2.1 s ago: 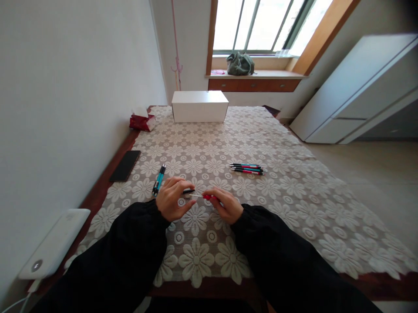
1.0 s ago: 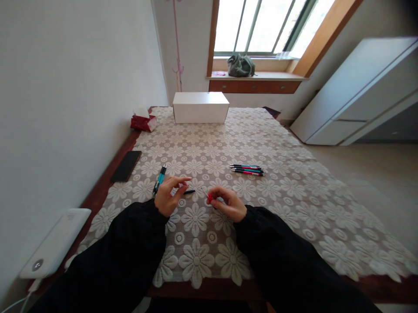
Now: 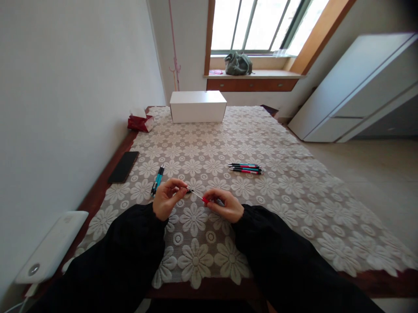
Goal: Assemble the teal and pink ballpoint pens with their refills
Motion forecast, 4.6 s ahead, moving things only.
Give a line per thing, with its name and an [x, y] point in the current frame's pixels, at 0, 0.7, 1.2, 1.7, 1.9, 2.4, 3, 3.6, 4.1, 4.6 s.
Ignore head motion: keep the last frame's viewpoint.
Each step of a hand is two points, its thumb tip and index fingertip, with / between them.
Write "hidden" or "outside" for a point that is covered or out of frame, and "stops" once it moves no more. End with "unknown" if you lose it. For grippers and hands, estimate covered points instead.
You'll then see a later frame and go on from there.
pink pen barrel: [208, 200] [207, 201] [207, 202] [208, 202] [208, 202] [209, 203] [209, 203] [208, 203] [208, 197] [213, 193]
left hand: [189, 191]/[185, 189] [193, 196]/[192, 195] [195, 199]/[195, 199] [197, 202]/[197, 201] [197, 203]/[197, 202] [198, 204]/[199, 203] [199, 206]/[199, 204] [194, 202]/[199, 191] [186, 193]/[188, 191] [185, 191]/[188, 188]
right hand: [205, 205]/[202, 202] [204, 205]/[202, 202] [203, 205]/[200, 203] [203, 206]/[201, 204] [202, 207]/[201, 205] [203, 206]/[202, 205] [204, 206]/[202, 206] [206, 204]/[204, 203] [209, 199]/[209, 198] [210, 195]/[207, 194]

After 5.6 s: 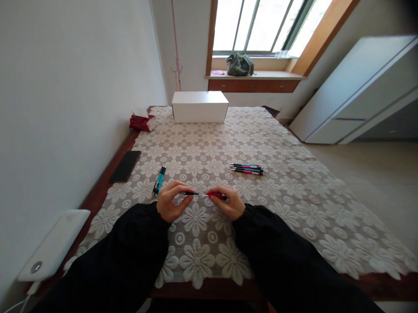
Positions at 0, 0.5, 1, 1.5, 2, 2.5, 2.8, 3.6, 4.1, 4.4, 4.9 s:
black pen grip section: [189, 193] [185, 190] [190, 194] [196, 196] [196, 197] [197, 199] [197, 199] [198, 195] stops
left hand: [192, 196]/[194, 193] [186, 193]/[188, 190] [192, 197]/[194, 193] [195, 199]/[196, 196] [196, 201]/[197, 197] [197, 200]/[192, 201] [197, 198]/[191, 202] [194, 197]/[194, 191] [194, 198]/[193, 189] [194, 197]/[195, 190] [194, 198]/[192, 193]

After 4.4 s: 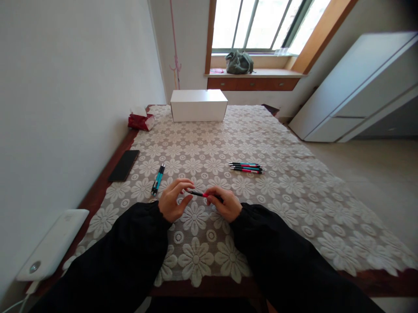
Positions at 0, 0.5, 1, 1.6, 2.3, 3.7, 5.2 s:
pink pen barrel: [211, 197] [211, 197] [211, 196] [210, 197] [220, 188] [250, 174] [250, 174]
black pen grip section: [196, 193] [196, 194] [197, 195] [197, 197] [208, 189] [237, 172] [237, 172]
teal pen barrel: [160, 178] [160, 178] [160, 178] [160, 178] [160, 178] [207, 198] [205, 198]
black pen grip section: [163, 169] [163, 169] [163, 169] [163, 169] [163, 169] [194, 194] [194, 199]
left hand: [193, 196]/[194, 189] [193, 197]/[191, 192] [192, 195]/[192, 197] [193, 195]/[186, 205] [192, 192]/[186, 193] [206, 203]/[200, 196] [197, 201]/[197, 197]
right hand: [208, 198]/[205, 198] [208, 199]/[205, 199] [208, 198]/[205, 199] [207, 198]/[204, 198] [218, 187]/[216, 189] [201, 204]/[200, 200] [207, 199]/[207, 201]

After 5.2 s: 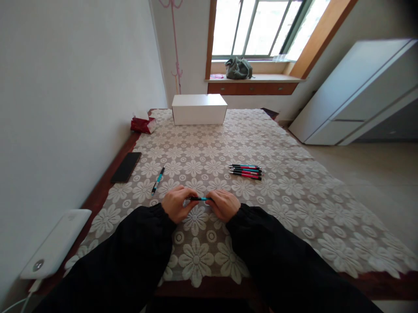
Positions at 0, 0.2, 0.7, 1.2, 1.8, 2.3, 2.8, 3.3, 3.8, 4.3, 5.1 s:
teal pen barrel: [206, 199] [205, 199] [205, 200] [204, 200] [210, 196] [216, 194] [215, 194] [213, 194] [209, 196] [210, 198] [215, 193]
black pen grip section: [195, 199] [193, 199] hidden hidden [193, 192] [190, 190] [188, 190] [185, 187] [195, 201] [193, 193] [191, 191]
left hand: [198, 202]/[197, 198] [197, 199]/[194, 203] [197, 199]/[192, 207] [198, 199]/[193, 205] [195, 196]/[196, 194] [190, 193]/[188, 190] [188, 191]/[186, 189] [185, 188]/[184, 186] [201, 201]/[204, 194] [197, 192]/[193, 193] [195, 190]/[192, 191]
right hand: [207, 200]/[208, 202] [207, 202]/[207, 201] [206, 201]/[206, 202] [206, 202]/[204, 202] [209, 199]/[205, 197] [212, 196]/[209, 195] [212, 196]/[209, 196] [209, 196]/[208, 195] [206, 200]/[204, 199] [206, 200]/[204, 200] [210, 196]/[207, 192]

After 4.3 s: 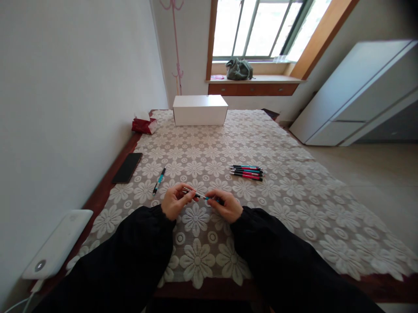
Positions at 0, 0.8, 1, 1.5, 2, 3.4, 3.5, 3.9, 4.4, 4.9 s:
teal pen barrel: [210, 199] [215, 194] [215, 194] [216, 193] [217, 192] [216, 194] [217, 194] [216, 194] [220, 190] [219, 193]
black pen grip section: [193, 194] [192, 192] [193, 196] [182, 188] hidden hidden hidden hidden hidden hidden
white pen refill: [198, 194] [197, 191] [202, 196] [201, 194] [203, 199] stops
left hand: [197, 193]/[194, 194] [196, 191]/[192, 192] [198, 195]/[196, 195] [184, 191]/[187, 188] [190, 197]/[192, 196] [189, 202]/[192, 199] stops
right hand: [206, 200]/[204, 201] [210, 197]/[208, 193] [208, 199]/[208, 201] [210, 197]/[210, 200] [211, 199]/[211, 201] [220, 192]/[215, 194] [219, 192]/[215, 195] [219, 192]/[214, 194] [222, 190]/[218, 189] [221, 194]/[218, 194]

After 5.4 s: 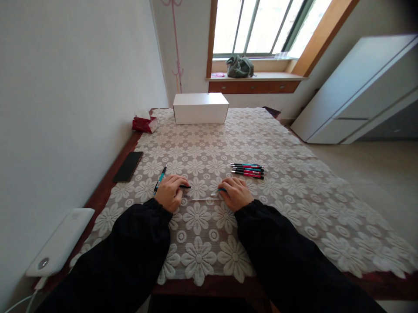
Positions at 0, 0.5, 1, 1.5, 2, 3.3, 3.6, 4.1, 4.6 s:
teal pen barrel: [222, 190] [222, 191] [222, 191] [220, 192] [217, 194] [216, 194] [216, 194] [215, 194] [212, 197]
left hand: [178, 191]/[188, 188] [178, 191]/[188, 187] [181, 191]/[189, 189] [193, 199]/[195, 197] [193, 198]/[195, 198] [203, 214]/[209, 196] stops
right hand: [221, 191]/[218, 190] [223, 189]/[216, 191] [221, 191]/[217, 191] [221, 192]/[216, 190] [216, 194]/[214, 196] [214, 196]/[212, 196] stops

